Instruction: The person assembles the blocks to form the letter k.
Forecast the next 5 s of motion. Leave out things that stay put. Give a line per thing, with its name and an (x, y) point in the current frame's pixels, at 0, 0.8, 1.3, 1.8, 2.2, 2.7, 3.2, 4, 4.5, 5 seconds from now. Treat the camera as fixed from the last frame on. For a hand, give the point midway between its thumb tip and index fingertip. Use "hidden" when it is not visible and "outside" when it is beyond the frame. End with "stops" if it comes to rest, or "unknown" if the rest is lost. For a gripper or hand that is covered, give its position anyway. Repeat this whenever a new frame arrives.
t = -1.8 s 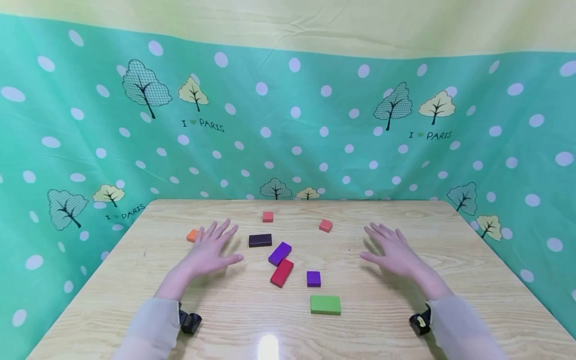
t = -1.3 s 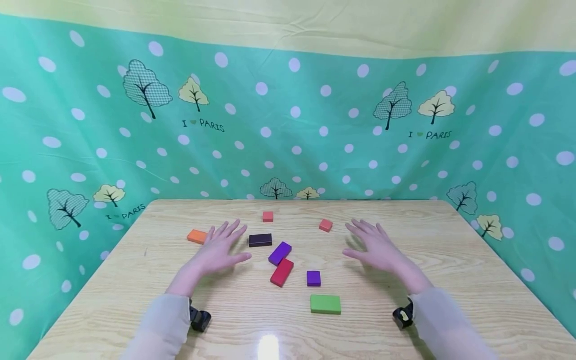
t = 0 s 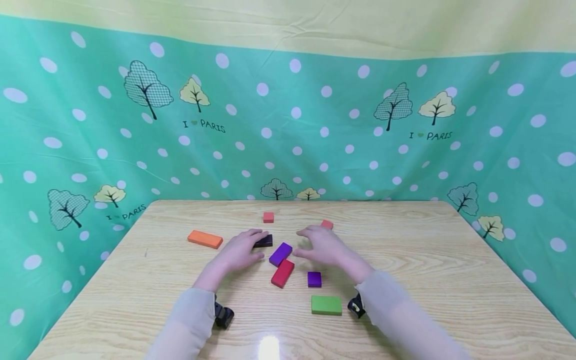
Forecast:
purple rectangular block: (281, 254) (279, 254) (278, 255) (277, 257) (277, 259) (275, 263) (272, 267) (269, 267) stops
right hand: (291, 244) (275, 254) (274, 256) (273, 258) (273, 259) (271, 264) (269, 267) stops

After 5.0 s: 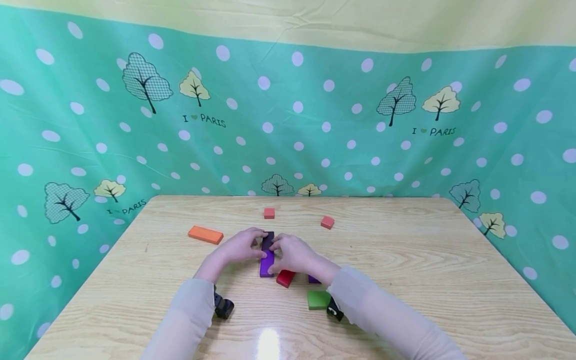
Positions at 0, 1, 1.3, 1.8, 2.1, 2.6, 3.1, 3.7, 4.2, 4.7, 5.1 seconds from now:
black rectangular block: (267, 241) (265, 247) (264, 251) (262, 254) (261, 257) (259, 262) (258, 265) stops
purple rectangular block: (267, 263) (264, 272) (263, 276) (261, 281) (260, 285) (257, 290) (255, 294) stops
left hand: (263, 246) (260, 253) (259, 256) (257, 261) (256, 264) (254, 269) stops
right hand: (265, 262) (263, 269) (262, 271) (258, 276) (258, 281) (256, 287) (254, 290) (254, 290) (254, 257) (246, 243) (234, 237)

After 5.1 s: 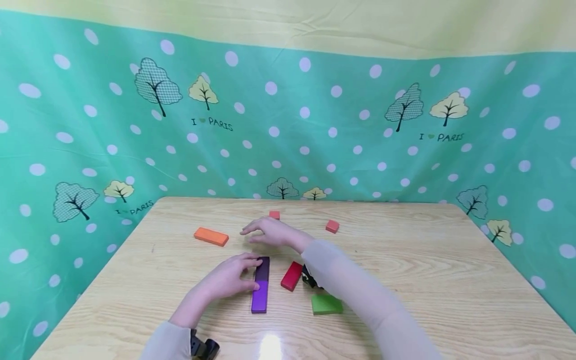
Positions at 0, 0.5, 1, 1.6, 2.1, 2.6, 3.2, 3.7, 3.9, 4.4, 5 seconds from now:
orange rectangular block: (212, 237) (212, 237) (211, 237) (214, 236) (227, 236) (238, 237) (237, 237) (246, 238) (248, 238) (255, 238) (263, 239)
right hand: (240, 239) (229, 237) (222, 240) (224, 241) (236, 240) (245, 242) (240, 240) (245, 242) (248, 242) (254, 241) (260, 243)

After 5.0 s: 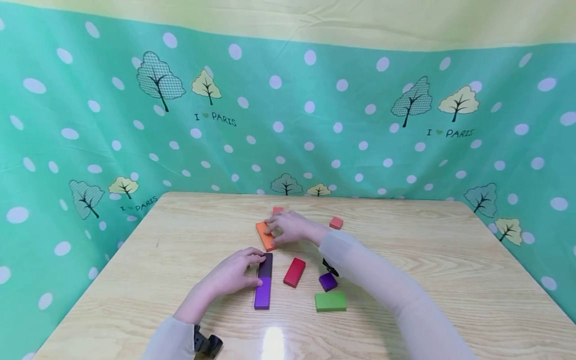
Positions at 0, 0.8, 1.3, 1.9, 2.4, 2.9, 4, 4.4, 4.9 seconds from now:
right hand: (264, 240) (267, 244) (268, 245) (269, 246) (269, 247) (269, 247) (267, 240) (271, 225) (272, 214)

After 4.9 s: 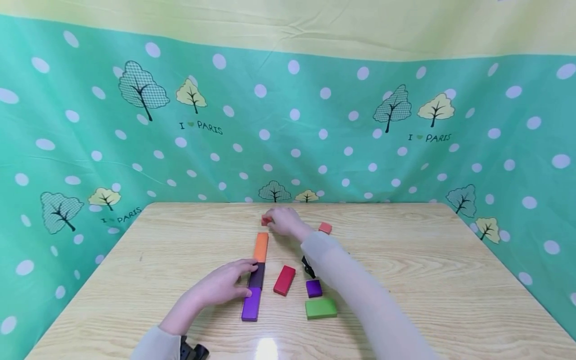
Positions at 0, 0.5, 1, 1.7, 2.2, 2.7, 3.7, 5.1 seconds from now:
right hand: (260, 221) (263, 223) (261, 229) (259, 235) (259, 235) (259, 235) (270, 250) (281, 283)

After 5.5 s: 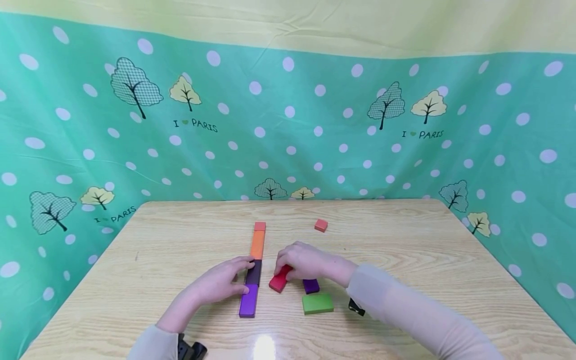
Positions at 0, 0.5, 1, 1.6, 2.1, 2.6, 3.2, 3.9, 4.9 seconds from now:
right hand: (276, 280) (276, 280) (275, 281) (275, 286) (273, 289) (271, 291) (270, 289) (295, 297) (320, 307)

